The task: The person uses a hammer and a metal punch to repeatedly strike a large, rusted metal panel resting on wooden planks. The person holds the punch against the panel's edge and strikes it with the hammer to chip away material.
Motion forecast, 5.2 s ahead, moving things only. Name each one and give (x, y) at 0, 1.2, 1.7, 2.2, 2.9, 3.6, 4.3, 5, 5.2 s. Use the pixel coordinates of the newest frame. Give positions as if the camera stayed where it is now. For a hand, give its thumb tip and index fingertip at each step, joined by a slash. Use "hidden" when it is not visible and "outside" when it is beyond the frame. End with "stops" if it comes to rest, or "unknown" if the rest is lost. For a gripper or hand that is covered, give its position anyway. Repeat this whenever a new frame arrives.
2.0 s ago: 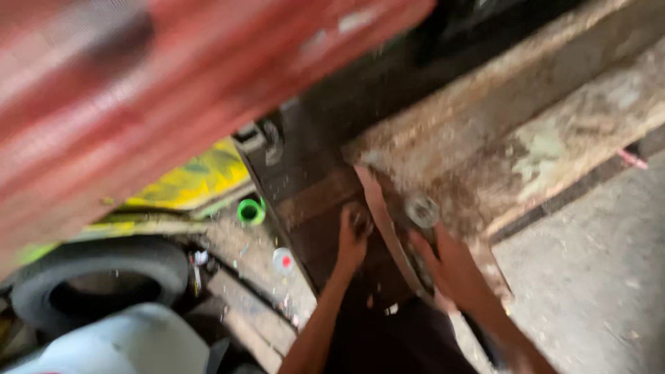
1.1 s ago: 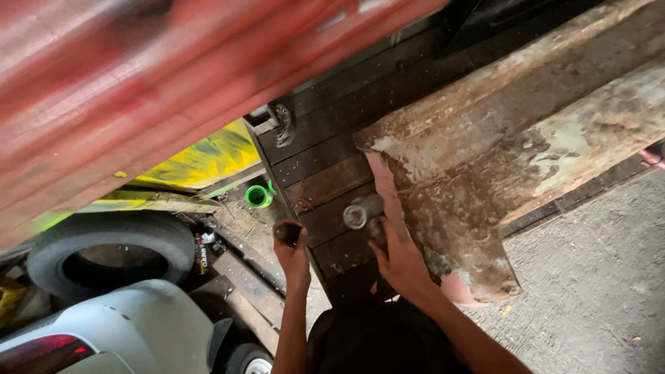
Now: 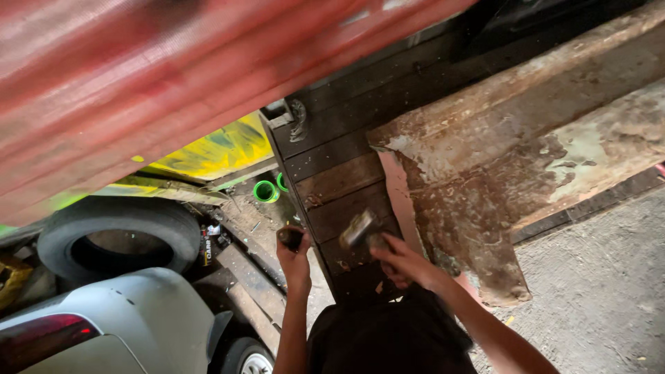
steel hammer with black handle: (374, 242) (473, 273) (479, 266) (477, 257) (466, 256) (480, 277) (479, 273) (408, 233) (440, 278)
dark metal punch: (290, 238) (383, 219) (380, 217) (385, 213) (375, 229) (379, 214) (388, 218) (370, 229) (365, 232)
left hand: (308, 232)/(298, 227) (406, 225)/(395, 218) (402, 218)/(390, 215) (406, 219)/(395, 210) (390, 223)/(385, 214) (397, 219)/(385, 207) (406, 224)/(394, 214) (411, 228)/(403, 208) (382, 230)/(373, 219)
right hand: (368, 248)/(376, 229) (455, 282)/(457, 265) (464, 276)/(465, 247) (474, 267)/(469, 239) (457, 267)/(468, 248) (472, 288)/(476, 265) (471, 284)/(470, 274) (410, 270)/(417, 230) (440, 294)/(453, 276)

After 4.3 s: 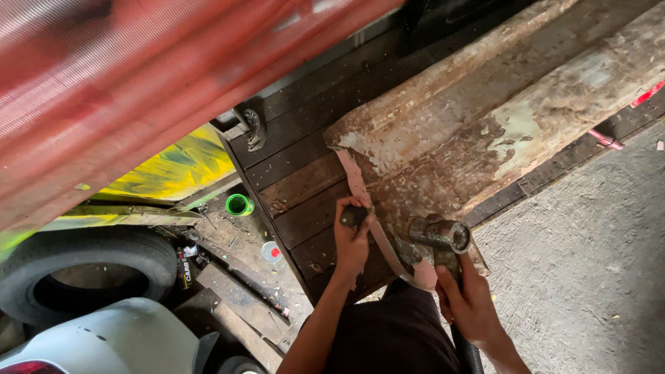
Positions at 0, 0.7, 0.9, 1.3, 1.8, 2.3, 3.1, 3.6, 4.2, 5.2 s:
steel hammer with black handle: (445, 257) (370, 227) (410, 266) (418, 273) (421, 269) (420, 259) (450, 263) (445, 268) (446, 270) (438, 263)
dark metal punch: (354, 215) (340, 228) (336, 231) (333, 221) (345, 219) (350, 214) (377, 209) (334, 211) (339, 213) (346, 218)
left hand: (373, 218)/(359, 210) (379, 221)/(368, 203) (352, 228)/(342, 218) (352, 223)/(336, 215) (367, 220)/(351, 214) (370, 216)/(358, 208) (372, 221)/(376, 202) (354, 212)/(335, 204) (362, 213)/(344, 207) (369, 219)/(352, 211)
right hand: (438, 268)/(437, 258) (376, 263)/(379, 223) (411, 282)/(423, 263) (418, 291)/(427, 271) (419, 286)/(426, 268) (415, 274)/(421, 244) (446, 281)/(454, 262) (440, 284)/(445, 277) (442, 287)/(447, 269) (431, 279)/(435, 275)

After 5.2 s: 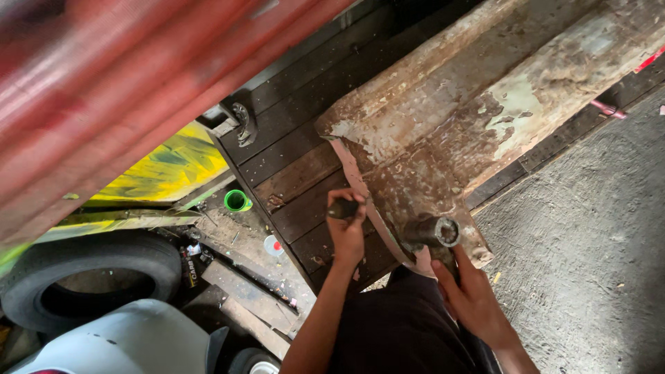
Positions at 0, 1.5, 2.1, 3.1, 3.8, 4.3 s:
steel hammer with black handle: (441, 248) (409, 266) (421, 270) (421, 268) (375, 254) (407, 276)
dark metal punch: (345, 209) (337, 225) (342, 215) (348, 216) (351, 215) (339, 214)
left hand: (368, 208)/(351, 201) (354, 222)/(345, 215) (367, 213)/(350, 209) (369, 213)/(357, 209) (365, 214)/(361, 207) (361, 209)/(346, 209)
right hand: (434, 265)/(438, 260) (406, 275)/(418, 245) (416, 284)/(429, 260) (417, 284)/(430, 260) (381, 275)/(390, 249) (405, 287)/(412, 265)

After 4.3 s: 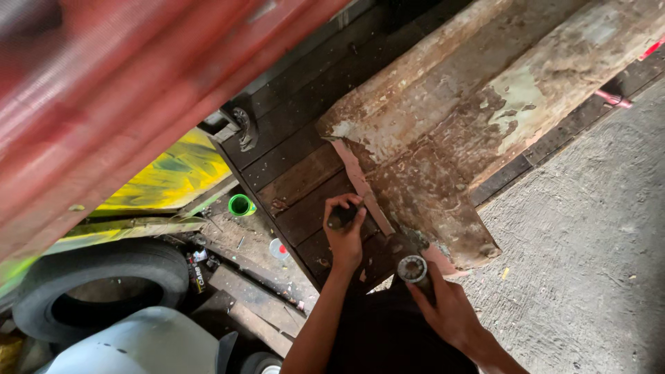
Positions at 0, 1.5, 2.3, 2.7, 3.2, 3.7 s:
steel hammer with black handle: (415, 274) (413, 272) (421, 278) (423, 275) (426, 269) (427, 263)
dark metal punch: (343, 215) (359, 227) (357, 229) (355, 223) (352, 197) (348, 193)
left hand: (366, 209)/(350, 210) (373, 223)/(363, 221) (371, 223)/(365, 225) (373, 216)/(362, 218) (370, 190)/(357, 176) (364, 186)/(359, 184)
right hand: (412, 286)/(419, 263) (417, 291)/(423, 260) (420, 292)/(429, 270) (420, 290)/(427, 268) (421, 281)/(431, 242) (424, 278)/(430, 254)

